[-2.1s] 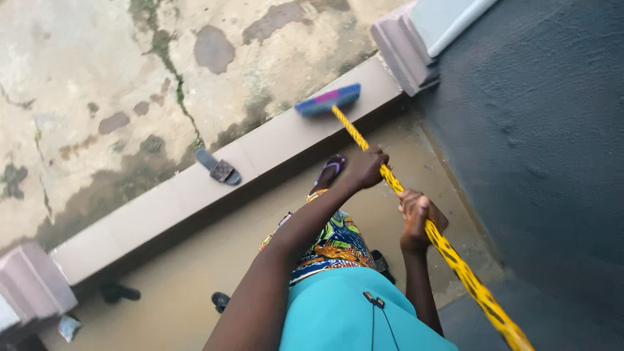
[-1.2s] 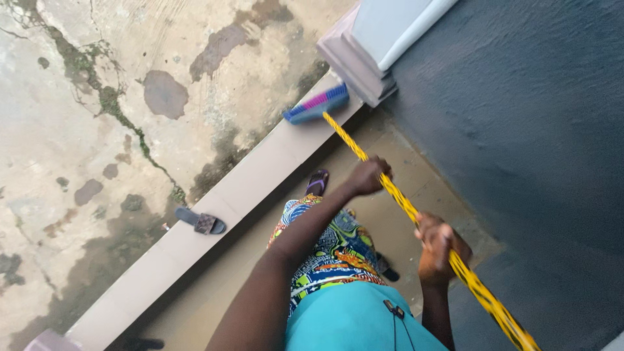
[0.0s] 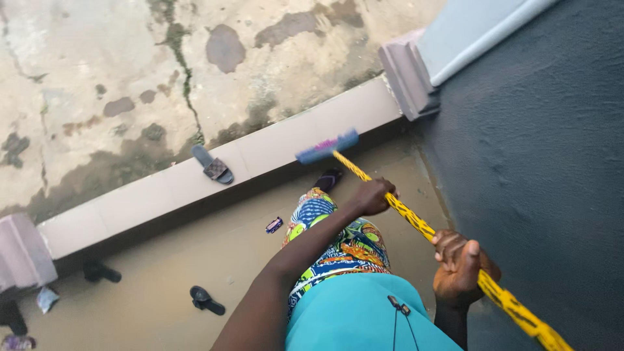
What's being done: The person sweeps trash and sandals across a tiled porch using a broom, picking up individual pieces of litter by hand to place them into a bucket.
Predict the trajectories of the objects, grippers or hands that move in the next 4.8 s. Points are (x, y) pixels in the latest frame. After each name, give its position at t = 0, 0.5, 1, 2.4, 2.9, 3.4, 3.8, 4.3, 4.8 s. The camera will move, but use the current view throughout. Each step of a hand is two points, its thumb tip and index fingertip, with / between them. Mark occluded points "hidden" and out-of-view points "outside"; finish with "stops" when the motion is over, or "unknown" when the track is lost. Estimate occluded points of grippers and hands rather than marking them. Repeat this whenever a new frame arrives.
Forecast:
broom with yellow patterned handle and blue head: (401, 209) (365, 213) (350, 226) (299, 204) (186, 172) (169, 264) (181, 254) (193, 210) (261, 167)
black slide sandal with checkered strap: (213, 166) (213, 166) (213, 166) (213, 166) (213, 166) (213, 166) (213, 165) (299, 150) (371, 111)
left hand: (393, 196)/(390, 194) (363, 196)/(355, 189) (348, 199)/(339, 200) (315, 193)/(310, 196) (227, 187)/(231, 192) (172, 245)/(187, 252) (175, 244)/(190, 250) (194, 195)/(206, 207) (260, 156)/(265, 172)
right hand: (471, 245)/(454, 263) (401, 247)/(393, 261) (403, 261)/(396, 269) (304, 203)/(306, 229) (136, 191)/(147, 177) (238, 193)/(243, 190) (228, 177)/(224, 170) (304, 151)/(307, 155) (373, 118)/(376, 122)

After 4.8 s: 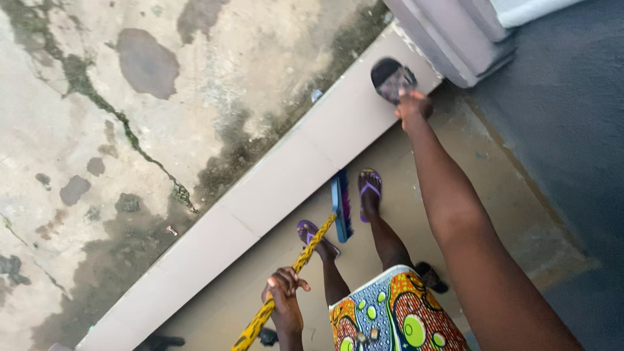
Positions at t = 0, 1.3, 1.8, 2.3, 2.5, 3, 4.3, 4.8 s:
broom with yellow patterned handle and blue head: (277, 294) (275, 300) (360, 306) (372, 301) (361, 303) (392, 323) (280, 294) (281, 276)
black slide sandal with checkered strap: (395, 82) (387, 58) stops
black slide sandal with checkered strap: (430, 277) (430, 277) (430, 277) (430, 277) (425, 279) (449, 318) (350, 172) (343, 106)
left hand: (268, 279)/(286, 293) (300, 274)/(308, 276) (378, 290)/(373, 291) (376, 302)/(369, 295) (364, 303)/(358, 297) (401, 313)/(395, 308) (302, 263)/(311, 270) (295, 243)/(305, 247)
right hand: (400, 91)/(406, 93) (388, 287)/(383, 283) (407, 316)/(404, 310) (415, 277)/(420, 277) (411, 271)/(419, 273) (455, 314)/(450, 312) (367, 173)/(358, 168) (351, 102)/(349, 102)

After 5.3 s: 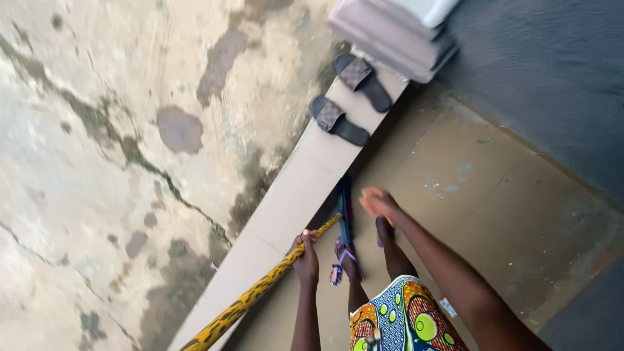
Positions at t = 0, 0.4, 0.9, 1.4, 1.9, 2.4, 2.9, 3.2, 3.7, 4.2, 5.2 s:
broom with yellow patterned handle and blue head: (295, 254) (300, 304) (410, 335) outside outside outside (538, 250) (540, 285) (600, 281) outside outside
left hand: (306, 233)/(314, 241) (316, 278)/(322, 279) (413, 312)/(412, 302) outside (543, 324)/(532, 313) (574, 330)/(563, 318) (514, 229)/(504, 221) (513, 279)/(494, 264) (551, 266)/(537, 251) (516, 350)/(518, 338) outside
right hand: (360, 190)/(363, 197) (395, 251)/(393, 246) outside outside outside outside (577, 325)/(591, 330) outside outside outside outside

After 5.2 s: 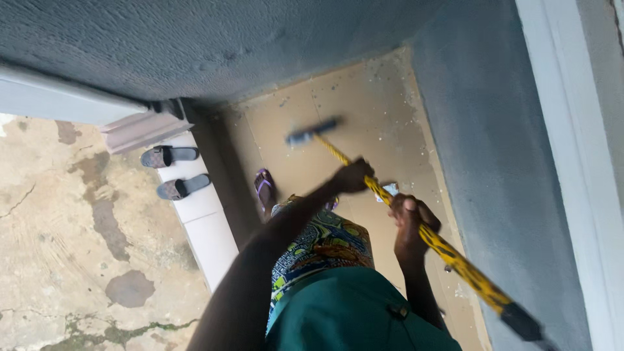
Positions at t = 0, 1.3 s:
broom with yellow patterned handle and blue head: (371, 183) (401, 161)
left hand: (372, 183)/(369, 179) (393, 156)/(392, 150)
right hand: (406, 201)/(397, 215) (433, 183)/(431, 180)

